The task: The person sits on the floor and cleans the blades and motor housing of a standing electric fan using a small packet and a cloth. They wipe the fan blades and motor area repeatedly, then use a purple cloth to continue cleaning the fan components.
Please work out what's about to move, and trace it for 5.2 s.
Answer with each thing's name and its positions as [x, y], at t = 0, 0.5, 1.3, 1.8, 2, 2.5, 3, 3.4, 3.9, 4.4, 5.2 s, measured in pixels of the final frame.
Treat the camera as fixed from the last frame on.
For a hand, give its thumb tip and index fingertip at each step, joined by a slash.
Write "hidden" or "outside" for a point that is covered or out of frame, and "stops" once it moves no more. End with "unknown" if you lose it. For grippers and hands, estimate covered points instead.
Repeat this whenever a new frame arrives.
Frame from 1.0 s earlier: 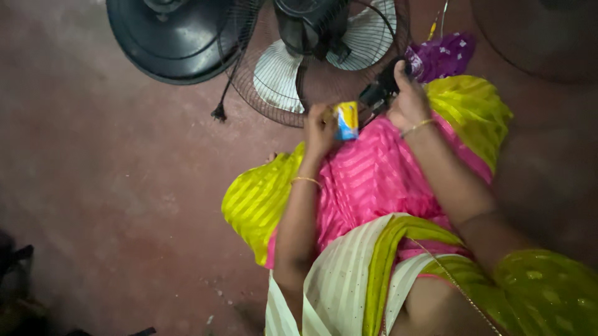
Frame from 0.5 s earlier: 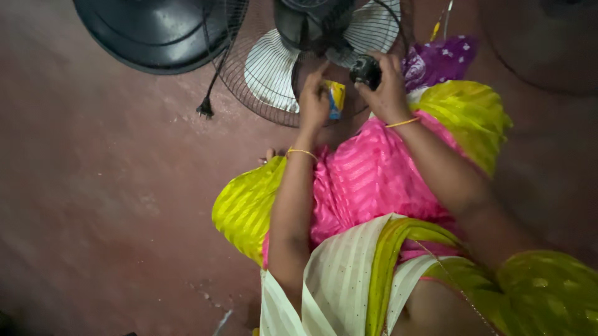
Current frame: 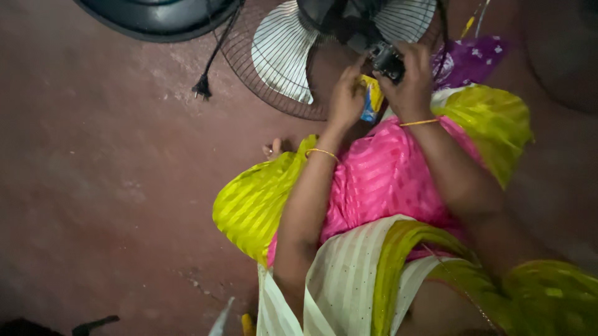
small yellow and blue packet: [371, 98] [377, 100] [374, 108] [370, 107] [371, 104] [373, 108] [375, 110] [374, 109] [369, 103] [372, 104] [370, 112]
black hinged fan neck bracket: [385, 60] [391, 59] [371, 52] [365, 49] [369, 50] [364, 47] [364, 46] [360, 45] [362, 49] [375, 58] [379, 66]
left hand: [362, 82]/[362, 58] [370, 83]/[370, 59] [372, 77]/[373, 66] [370, 77]/[375, 74] [368, 75]/[376, 71] [370, 78]/[379, 70] [374, 78]/[382, 71] [372, 81]/[381, 70] [369, 73]/[378, 66] [372, 73]/[379, 62] [372, 80]/[365, 52]
right hand: [377, 75]/[395, 41] [385, 81]/[409, 47] [362, 70]/[382, 32] [360, 67]/[374, 33] [357, 66]/[380, 37] [356, 65]/[372, 30] [355, 62]/[374, 38] [353, 61]/[366, 32] [359, 58]/[382, 25] [391, 94]/[377, 43] [399, 104]/[382, 36]

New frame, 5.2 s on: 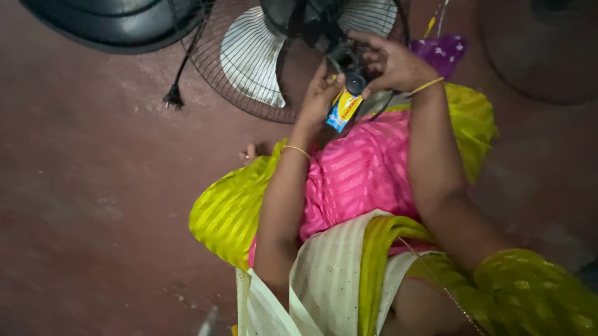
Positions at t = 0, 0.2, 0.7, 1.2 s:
left hand: [343, 78]/[334, 53] [343, 76]/[344, 58] [343, 76]/[333, 53] [355, 83]/[339, 56]
right hand: [369, 99]/[348, 36] [369, 100]/[349, 36] [373, 97]/[359, 46] [378, 91]/[362, 52]

